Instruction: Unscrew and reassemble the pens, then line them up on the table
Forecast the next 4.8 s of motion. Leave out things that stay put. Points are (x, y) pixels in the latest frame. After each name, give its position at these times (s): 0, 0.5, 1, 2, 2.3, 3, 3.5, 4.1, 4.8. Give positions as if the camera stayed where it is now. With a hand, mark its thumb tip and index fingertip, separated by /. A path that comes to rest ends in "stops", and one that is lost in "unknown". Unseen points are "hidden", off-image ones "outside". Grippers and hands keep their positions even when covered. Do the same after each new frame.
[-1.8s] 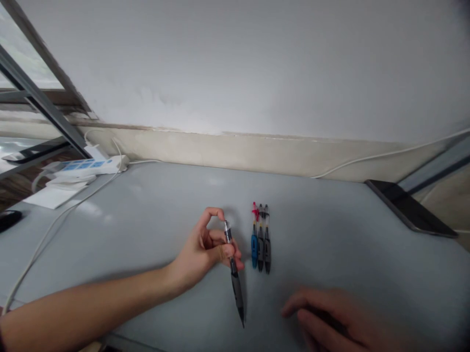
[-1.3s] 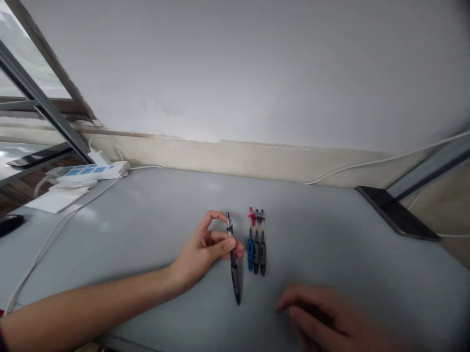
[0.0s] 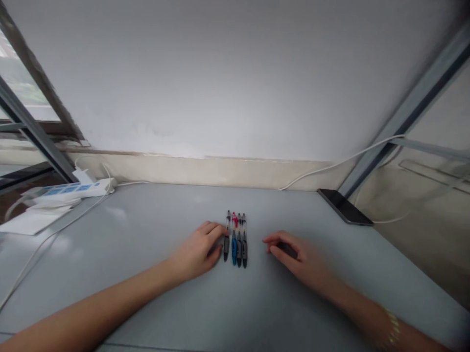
black retractable pen: (227, 237) (229, 238) (232, 239) (241, 239) (241, 238) (239, 236) stops
pen with blue grip and red clip: (234, 239) (234, 239) (234, 239) (246, 241) (247, 241) (245, 240) stops
black retractable pen: (239, 240) (239, 240) (239, 240) (251, 242) (252, 242) (251, 241) stops
black retractable pen: (245, 241) (245, 241) (245, 241) (256, 242) (257, 242) (256, 241) stops
left hand: (217, 247)/(230, 238) (222, 252)/(229, 246) (223, 256)/(231, 252) (227, 268)/(242, 256) (228, 267)/(242, 256) (188, 244)/(189, 256) (176, 229)/(168, 242) (209, 254)/(221, 221) (211, 264)/(225, 232)
right hand: (264, 243)/(264, 243) (272, 248)/(263, 246) (269, 252)/(259, 248) (271, 249)/(259, 241) (272, 249)/(261, 239) (291, 249)/(286, 262) (297, 253)/(304, 259) (277, 249)/(264, 231) (254, 280)/(239, 281)

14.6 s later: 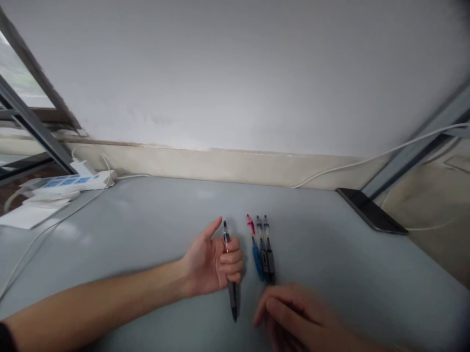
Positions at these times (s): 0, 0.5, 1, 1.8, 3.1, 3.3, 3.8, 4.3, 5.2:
black retractable pen: (230, 271) (220, 282) (224, 278) (223, 278) (223, 281) (223, 280) (222, 283) (223, 280) (222, 276)
left hand: (223, 218)/(227, 247) (228, 223)/(214, 248) stops
right hand: (259, 289)/(256, 327) (255, 303)/(256, 336) (253, 305)/(256, 340) (256, 311)/(256, 345) (251, 312)/(253, 343) (254, 312)/(254, 344) (254, 313)/(255, 345) (253, 316)/(255, 345) (250, 310)/(252, 339)

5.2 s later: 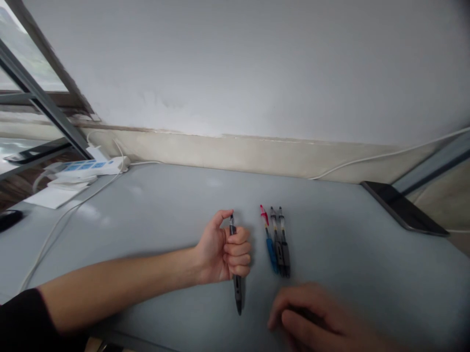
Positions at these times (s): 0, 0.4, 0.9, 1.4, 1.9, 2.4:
black retractable pen: (236, 266) (236, 269) (236, 271) (239, 262) (239, 234) (255, 236)
left hand: (235, 212)/(226, 236) (236, 213)/(226, 237) (238, 218)/(225, 239) (240, 215)/(236, 237) (256, 218)/(252, 208) (261, 213)/(258, 207)
right hand: (268, 304)/(267, 329) (272, 305)/(267, 331) (272, 304)/(269, 332) (274, 311)/(270, 336) (286, 292)/(270, 290) (282, 273)/(263, 266)

